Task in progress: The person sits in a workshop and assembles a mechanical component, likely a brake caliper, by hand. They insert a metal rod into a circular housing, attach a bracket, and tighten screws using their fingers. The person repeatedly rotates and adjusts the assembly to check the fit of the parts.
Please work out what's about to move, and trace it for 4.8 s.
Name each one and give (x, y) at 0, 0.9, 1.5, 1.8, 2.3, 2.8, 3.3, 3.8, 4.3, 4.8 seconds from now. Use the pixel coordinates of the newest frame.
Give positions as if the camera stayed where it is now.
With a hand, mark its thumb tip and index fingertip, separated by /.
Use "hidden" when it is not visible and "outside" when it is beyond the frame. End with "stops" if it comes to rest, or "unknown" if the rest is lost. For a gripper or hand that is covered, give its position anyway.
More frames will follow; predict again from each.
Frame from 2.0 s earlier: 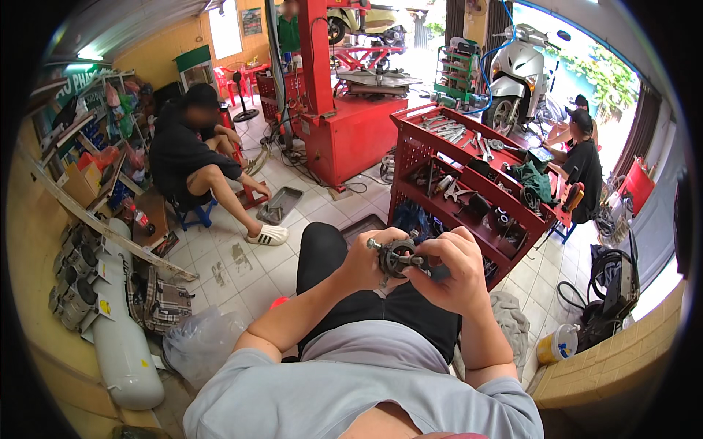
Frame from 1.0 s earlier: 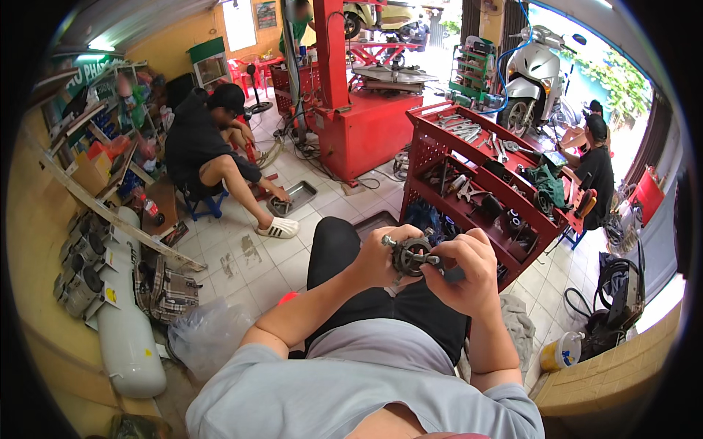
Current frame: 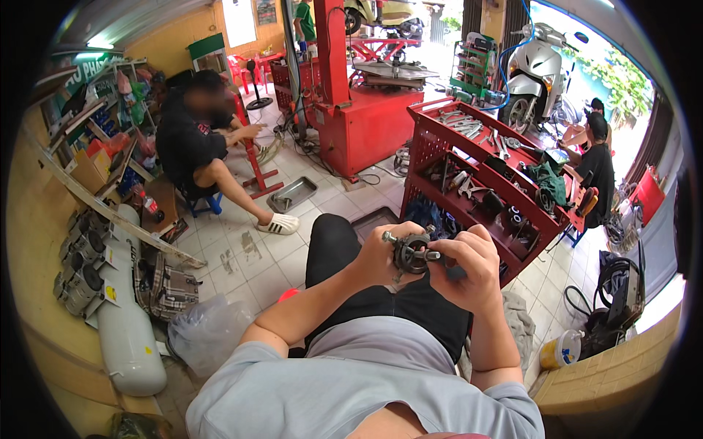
metal puller assembly with ring and bolts: (412, 254) (417, 266) (416, 248) (418, 252) (423, 247) (429, 246) stops
left hand: (425, 271)/(422, 237) (430, 283)/(429, 249) (432, 270)/(434, 242) (432, 277)/(430, 256) (426, 265)/(435, 215) (408, 218)/(423, 211) (389, 205)/(410, 216) (403, 211)/(423, 215) (415, 216)/(425, 223) (405, 213)/(419, 206)
right hand: (434, 262)/(434, 247) (421, 278)/(424, 253) (429, 245)/(422, 224) (429, 250)/(419, 238) (430, 233)/(425, 224) (437, 229)/(434, 218) (434, 231)/(432, 221) (434, 234)/(433, 222) (439, 227)/(438, 215) (437, 228)/(436, 217)

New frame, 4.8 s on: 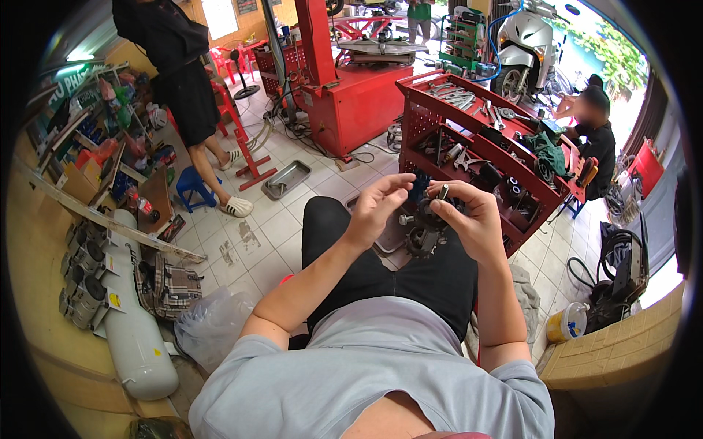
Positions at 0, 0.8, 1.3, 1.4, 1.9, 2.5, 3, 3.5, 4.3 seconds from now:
left hand: (399, 189)/(413, 182) (364, 179)/(364, 210) (406, 204)/(421, 189) (407, 205)/(422, 188) (404, 199)/(414, 192) (404, 205)/(420, 186) (388, 193)/(394, 209) (411, 211)/(421, 187) (367, 175)/(384, 207)

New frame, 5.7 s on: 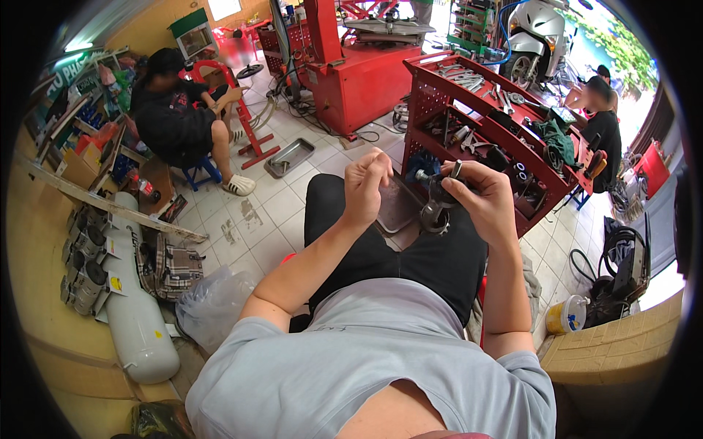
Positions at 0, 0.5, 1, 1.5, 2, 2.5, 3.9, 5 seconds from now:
left hand: (378, 156)/(391, 178) (423, 195)/(434, 169) (389, 161)/(401, 163) (414, 185)/(425, 172) (400, 170)/(412, 153) (377, 168)/(382, 194) (418, 176)/(423, 172) (419, 181)/(424, 173)

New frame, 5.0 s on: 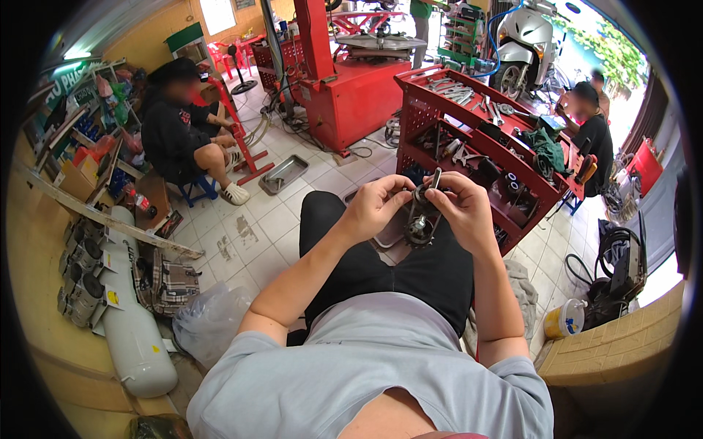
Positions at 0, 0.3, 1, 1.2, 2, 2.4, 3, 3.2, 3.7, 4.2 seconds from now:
left hand: (410, 196)/(415, 189) (408, 193)/(412, 187) (411, 192)/(409, 191) (372, 184)/(371, 203) (396, 183)/(422, 176) (339, 170)/(359, 195) (408, 205)/(423, 180) (401, 193)/(422, 178) (342, 168)/(362, 203) (406, 208)/(423, 177)
right hand: (429, 191)/(427, 184) (429, 190)/(428, 182) (431, 191)/(432, 184) (426, 196)/(428, 185) (426, 196)/(424, 184) (425, 203)/(425, 190) (426, 198)/(424, 185) (425, 200)/(423, 185) (420, 210)/(421, 196) (422, 205)/(423, 191)

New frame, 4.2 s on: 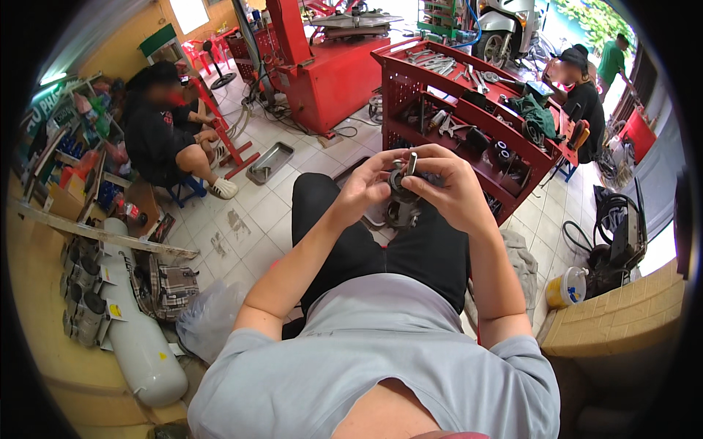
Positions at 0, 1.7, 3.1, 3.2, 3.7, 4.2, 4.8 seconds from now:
left hand: (388, 187)/(405, 153) (366, 165)/(386, 162) (398, 184)/(406, 158) (398, 187)/(410, 160) (337, 151)/(350, 176) (413, 240)/(421, 180) (410, 210)/(406, 189)
right hand: (405, 182)/(405, 167) (417, 181)/(418, 166) (415, 183)/(416, 168) (414, 186)/(414, 170) (415, 193)/(414, 180) (413, 194)/(411, 178) (410, 193)/(407, 174)

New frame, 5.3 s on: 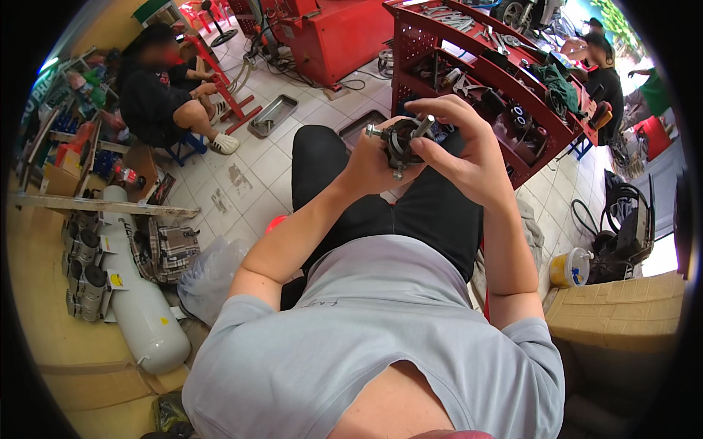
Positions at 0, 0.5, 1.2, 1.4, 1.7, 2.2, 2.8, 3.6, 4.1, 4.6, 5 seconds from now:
metal puller assembly with ring and bolts: (403, 143) (402, 146) (399, 157) (399, 161) (399, 165) (388, 157) (378, 154) (377, 150) (381, 134) (400, 144) (405, 146)
left hand: (423, 166)/(420, 134) (421, 169)/(420, 135) (421, 177)/(417, 137) (415, 182)/(415, 134) (417, 182)/(413, 135) (411, 169)/(406, 129) (398, 155)/(396, 131) (400, 157)/(397, 126) (404, 150)/(398, 123) (410, 165)/(412, 126) (411, 162)/(413, 126)
right hand: (414, 143)/(422, 123) (423, 152)/(420, 129) (416, 168)/(421, 145) (416, 174)/(417, 150) (416, 179)/(418, 155) (436, 168)/(462, 173) (449, 206)/(486, 203) (499, 219)/(459, 189) (472, 179)/(435, 111) (424, 150)/(420, 129) (424, 153)/(426, 126)

